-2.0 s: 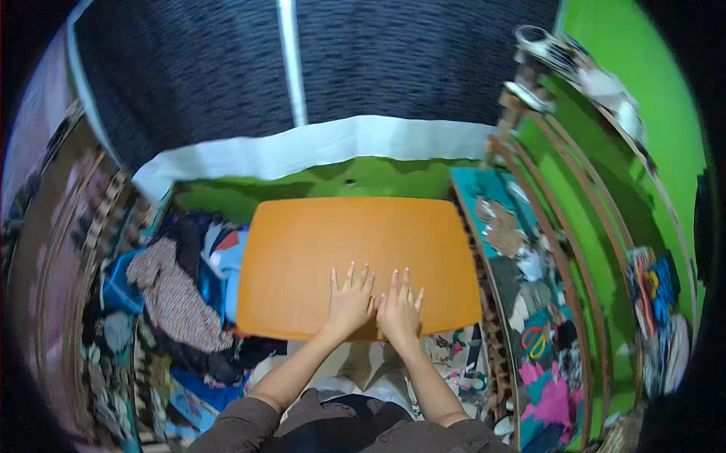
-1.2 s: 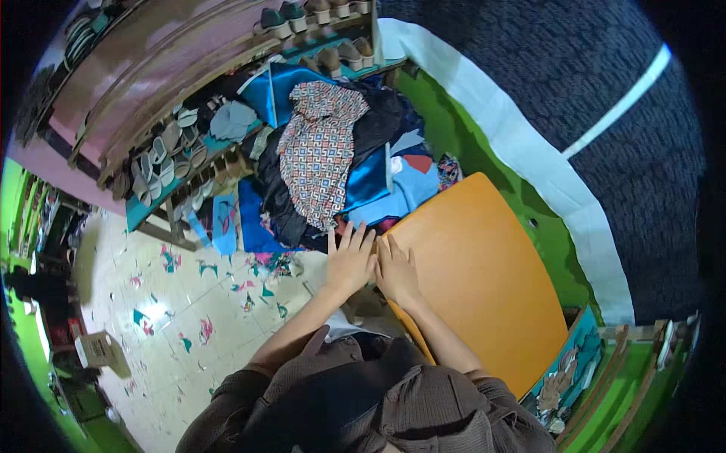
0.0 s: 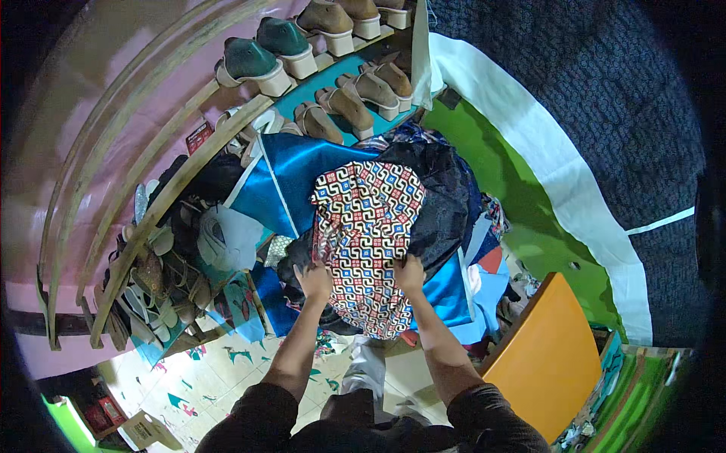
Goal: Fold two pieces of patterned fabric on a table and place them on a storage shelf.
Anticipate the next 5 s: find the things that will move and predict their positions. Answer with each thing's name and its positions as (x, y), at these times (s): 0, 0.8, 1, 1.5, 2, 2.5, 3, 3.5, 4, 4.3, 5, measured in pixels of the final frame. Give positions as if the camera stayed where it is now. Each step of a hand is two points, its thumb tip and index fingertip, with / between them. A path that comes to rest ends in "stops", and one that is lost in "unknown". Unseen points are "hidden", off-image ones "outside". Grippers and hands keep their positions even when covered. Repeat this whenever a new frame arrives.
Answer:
geometric patterned fabric with red border: (365, 243) (512, 310) (575, 368) (559, 396) (559, 409) (549, 424) (545, 435) (561, 437) outside outside outside
left hand: (326, 271)/(317, 261) (453, 294)/(453, 275) (528, 347)/(533, 330) (536, 407)/(541, 401) (535, 382)/(529, 376) (551, 411)/(576, 398) (575, 405)/(586, 400) (595, 423)/(611, 419) outside outside outside
right hand: (395, 261)/(405, 262) (538, 306)/(539, 300) (601, 363)/(601, 357) (546, 406)/(558, 401) (576, 414)/(576, 408) (571, 417)/(570, 411) (562, 430)/(571, 427) (569, 422)/(573, 417) outside/(581, 450) outside outside

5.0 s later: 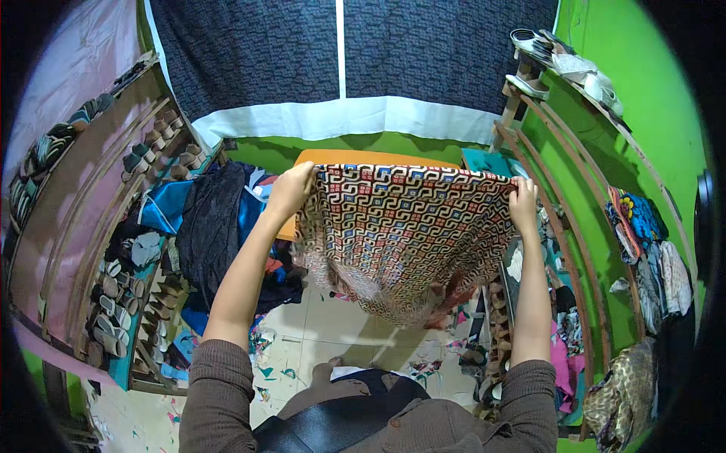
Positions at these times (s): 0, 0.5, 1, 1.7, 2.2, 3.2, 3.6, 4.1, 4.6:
geometric patterned fabric with red border: (403, 232) (408, 222) (400, 210) (385, 177) (382, 187) (385, 191) (386, 190) (381, 212) (387, 213)
left hand: (316, 171)/(310, 171) (331, 141)/(325, 146) (320, 145)/(315, 149) (335, 115)/(330, 121) (336, 137)/(330, 136) (339, 157)/(345, 145) (341, 157)/(345, 152) (335, 202)/(333, 206) (399, 268)/(403, 240)
right hand: (514, 190)/(513, 181) (517, 187)/(517, 180) (484, 170)/(483, 164) (444, 134)/(445, 131) (418, 151)/(423, 142) (441, 204)/(442, 201) (431, 208)/(436, 187) (419, 228)/(420, 211) (450, 230)/(453, 222)

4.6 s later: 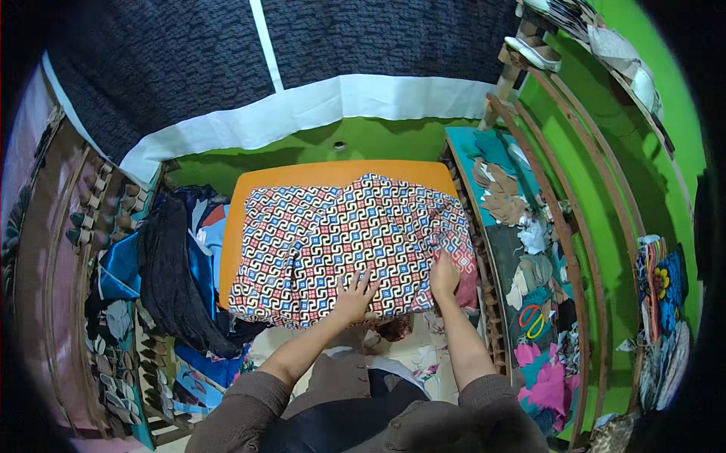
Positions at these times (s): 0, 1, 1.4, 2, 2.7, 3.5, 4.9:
geometric patterned fabric with red border: (354, 249) (353, 254) (355, 257) (342, 244) (345, 280) (276, 342) (362, 313)
left hand: (376, 317)/(377, 282) (341, 246)/(340, 243) (348, 201)/(349, 194) (321, 169)/(320, 166) (275, 241)/(272, 233) (165, 307)/(162, 300) (247, 267)/(249, 271)
right hand: (436, 261)/(439, 250) (444, 243)/(445, 240) (413, 223)/(420, 220) (408, 230)/(410, 230) (431, 243)/(432, 236) (400, 327)/(392, 314) (483, 266)/(487, 266)

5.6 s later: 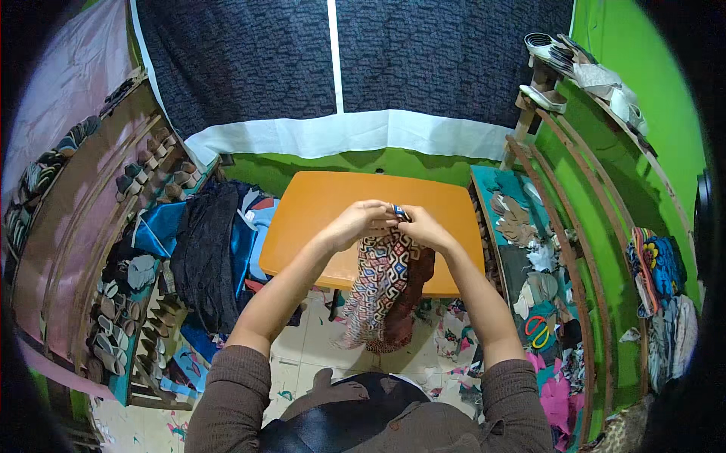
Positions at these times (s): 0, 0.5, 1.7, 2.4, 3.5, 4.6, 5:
geometric patterned fabric with red border: (388, 277) (371, 293) (353, 254) (378, 216) (375, 227) (375, 242) (374, 244)
left hand: (379, 208)/(387, 210) (342, 287)/(350, 267) (289, 201)/(290, 190) (307, 154)/(307, 150) (352, 230)/(348, 215) (320, 314)/(300, 305) (315, 306)/(309, 305)
right hand: (388, 227)/(384, 214) (385, 235)/(382, 239) (451, 222)/(450, 210) (443, 166)/(442, 160) (399, 220)/(406, 211) (397, 315)/(404, 311) (385, 312)/(387, 309)

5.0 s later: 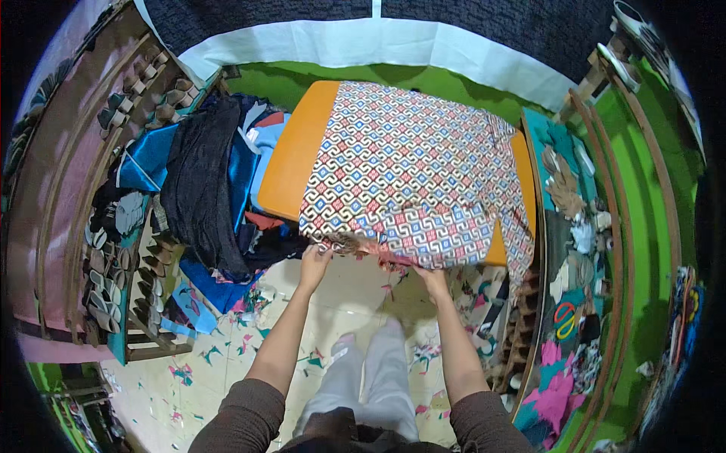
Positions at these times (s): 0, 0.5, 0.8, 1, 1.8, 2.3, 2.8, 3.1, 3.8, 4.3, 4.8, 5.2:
geometric patterned fabric with red border: (414, 181) (413, 203) (411, 217) (414, 220) (423, 174) (418, 133) (417, 148) (423, 156) (431, 164) (440, 165) (440, 148) (435, 125)
left hand: (334, 252)/(326, 249) (336, 298)/(336, 289) (345, 296)/(345, 296) (328, 281)/(335, 280) (313, 111)/(302, 114) (341, 58)/(333, 63) (405, 153)/(397, 134) (399, 182)/(393, 161) (405, 258)/(397, 235) (406, 223)/(402, 220) (403, 143)/(399, 142) (398, 70)/(396, 72)
right hand: (417, 268)/(418, 263) (418, 313)/(417, 302) (420, 319)/(417, 304) (417, 330)/(418, 311) (504, 153)/(508, 150) (460, 72)/(463, 72) (440, 126)/(449, 115) (434, 160)/(438, 145) (460, 252)/(473, 247) (471, 228)/(477, 212) (457, 208)/(453, 214) (472, 121)/(463, 117)

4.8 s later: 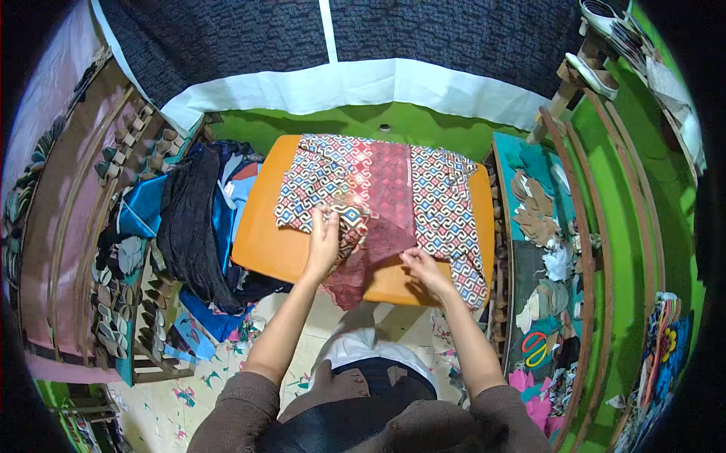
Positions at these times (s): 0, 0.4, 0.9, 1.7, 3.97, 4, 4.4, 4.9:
geometric patterned fabric with red border: (380, 206) (374, 185) (379, 192) (379, 201) (378, 199) (377, 201) (371, 218) (362, 234)
left hand: (336, 212)/(335, 209) (336, 134)/(336, 135) (362, 140)/(348, 130) (361, 231)/(351, 210) (315, 243)/(322, 227) (314, 246)/(321, 230) (312, 283)/(317, 270) (302, 295)/(309, 281)
right hand: (404, 258)/(402, 262) (413, 175)/(407, 168) (414, 151)/(425, 142) (423, 229)/(428, 225) (418, 257)/(408, 241) (419, 259)/(408, 243) (425, 282)/(418, 269) (425, 300)/(420, 287)

